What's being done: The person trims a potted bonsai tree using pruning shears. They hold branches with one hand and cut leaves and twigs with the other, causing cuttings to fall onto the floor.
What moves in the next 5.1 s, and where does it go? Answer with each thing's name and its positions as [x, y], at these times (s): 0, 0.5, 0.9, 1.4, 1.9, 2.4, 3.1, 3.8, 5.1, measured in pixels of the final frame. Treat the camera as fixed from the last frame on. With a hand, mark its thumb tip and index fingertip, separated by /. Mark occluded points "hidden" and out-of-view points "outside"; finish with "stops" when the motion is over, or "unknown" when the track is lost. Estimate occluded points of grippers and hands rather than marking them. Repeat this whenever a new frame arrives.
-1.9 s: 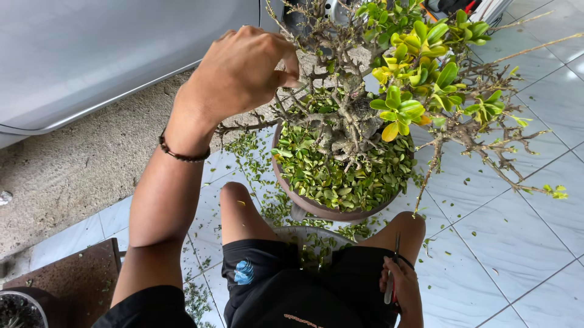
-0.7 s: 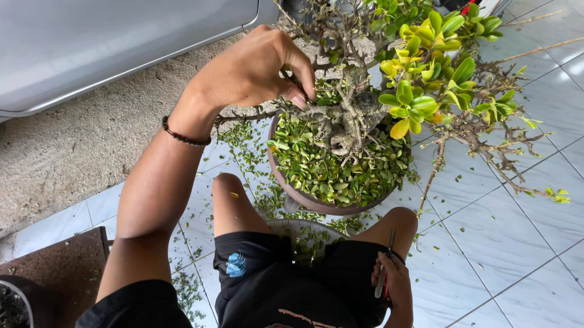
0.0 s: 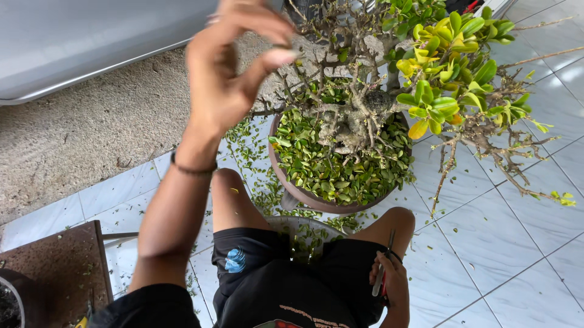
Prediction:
left hand: [298, 53]/[285, 46] [281, 133]/[289, 127] [281, 125]/[282, 119] [295, 110]/[294, 109] [305, 113]/[307, 119] [304, 118]/[300, 113] [299, 129]/[296, 121] [269, 122]/[278, 119] [281, 114]/[284, 96]

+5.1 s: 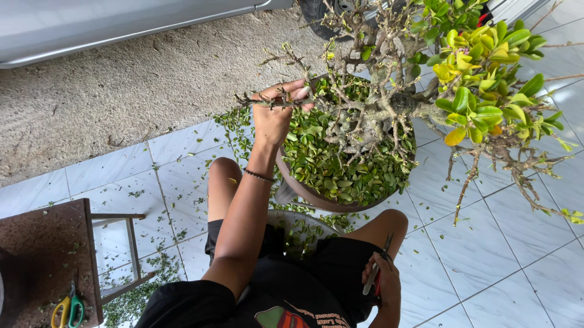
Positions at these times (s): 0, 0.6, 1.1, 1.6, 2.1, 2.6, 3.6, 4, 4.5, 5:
red and white handled pruning shears: [381, 262] [382, 263] [383, 262] [384, 261] [382, 264] [419, 263] [495, 198] [492, 202] [517, 195] [525, 186]
left hand: [296, 107]/[302, 88] [301, 95]/[302, 90] [294, 105]/[296, 100] [288, 104]/[295, 91] [272, 91]/[276, 80] [306, 189]/[302, 180] [448, 143]/[455, 131] [454, 151]/[456, 139] [453, 150]/[455, 138] [450, 152]/[454, 140]
right hand: [375, 252]/[369, 262] [378, 253]/[370, 261] [378, 253]/[371, 261] [380, 253]/[373, 260] [379, 253]/[372, 261] [412, 256]/[408, 259] [466, 198]/[486, 210] [461, 199]/[497, 227] [479, 195]/[510, 222] [494, 187]/[577, 227]

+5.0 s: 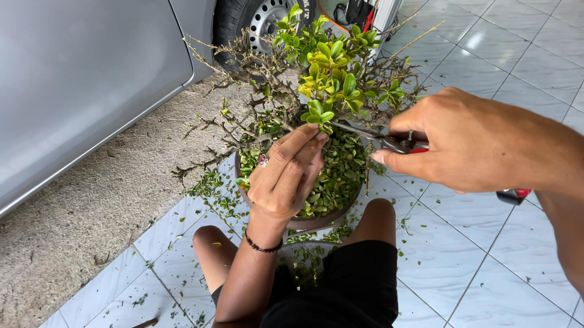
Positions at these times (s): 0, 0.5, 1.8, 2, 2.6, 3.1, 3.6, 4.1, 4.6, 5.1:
red and white handled pruning shears: [395, 144] [419, 159] [416, 169] [435, 160] [430, 168] [424, 166] [428, 179] [427, 183] [424, 198] [433, 208]
left hand: [323, 146]/[318, 137] [339, 132]/[314, 123] [313, 131]/[301, 96] [318, 124]/[328, 93] [328, 108]/[322, 107] [332, 129]/[339, 92] [299, 96]/[305, 96] [327, 129]/[333, 105] [306, 120]/[308, 124] [318, 113]/[312, 119]
right hand: [378, 155]/[441, 157] [394, 172]/[431, 190] [390, 183]/[434, 198] [409, 172]/[440, 188] [402, 181]/[436, 194] [399, 179]/[448, 188] [403, 191]/[441, 199] [402, 196]/[435, 204] [400, 212]/[446, 215] [407, 224]/[422, 216]

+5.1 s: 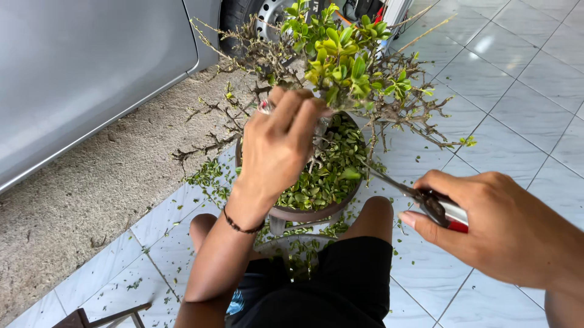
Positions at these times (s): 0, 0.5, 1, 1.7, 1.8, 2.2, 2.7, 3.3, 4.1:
red and white handled pruning shears: [432, 206] [429, 255] [431, 268] [466, 224] [492, 171] [372, 67] [407, 78] [369, 96] [399, 121]
left hand: [322, 103]/[316, 109] [347, 92]/[324, 109] [343, 77]/[321, 64] [332, 114]/[328, 115] [322, 96]/[326, 89] [344, 126]/[335, 112] [325, 125]/[323, 123] stops
right hand: [405, 220]/[420, 213] [408, 273]/[417, 258] [412, 286]/[416, 267] [440, 228]/[439, 212] [449, 172]/[460, 163] [363, 94]/[362, 63] [380, 96]/[391, 83] [360, 102]/[357, 98] [399, 126]/[410, 121]

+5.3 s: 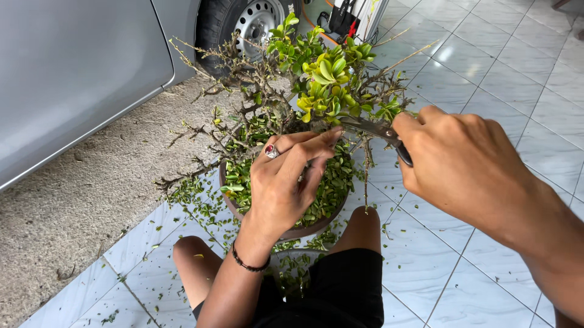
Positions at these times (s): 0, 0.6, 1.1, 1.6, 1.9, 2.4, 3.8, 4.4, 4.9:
red and white handled pruning shears: [391, 135] [390, 125] [462, 257] [346, 282] [341, 278] stops
left hand: [325, 150]/[327, 155] [321, 153]/[326, 154] [311, 116]/[328, 97] [332, 107]/[332, 109] [316, 101]/[323, 102] [313, 109]/[325, 112] [303, 100]/[339, 99] [308, 123]/[314, 114] [301, 106]/[309, 105]
right hand: [422, 155]/[420, 143] [414, 137]/[413, 136] [436, 251]/[429, 237] [336, 287]/[344, 288] [333, 282]/[341, 283] stops

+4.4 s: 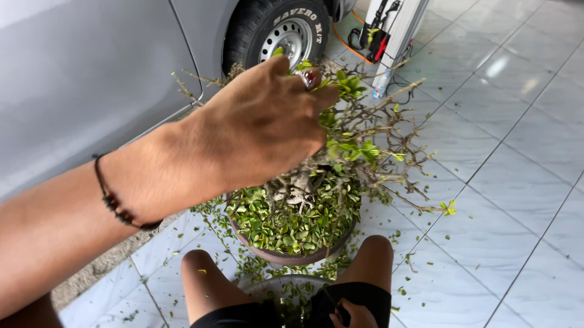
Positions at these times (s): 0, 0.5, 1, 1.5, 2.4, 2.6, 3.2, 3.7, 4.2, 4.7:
red and white handled pruning shears: [339, 311] [338, 311] [339, 313] [345, 311] [365, 319] [367, 320] [361, 308] stops
left hand: [276, 159]/[284, 150] [270, 143]/[279, 141] [275, 161]/[259, 161] [136, 96]/[141, 105] [276, 173]/[255, 124] [283, 150]/[271, 135] [267, 158]/[260, 140] [251, 148]/[265, 155] [271, 139]/[272, 141] [281, 162]/[269, 135]
right hand: [329, 313]/[337, 314] [329, 315]/[337, 317] [331, 317]/[337, 318] [334, 313]/[340, 313] [361, 310]/[344, 314] [367, 309]/[349, 312] [360, 294]/[344, 300] stops

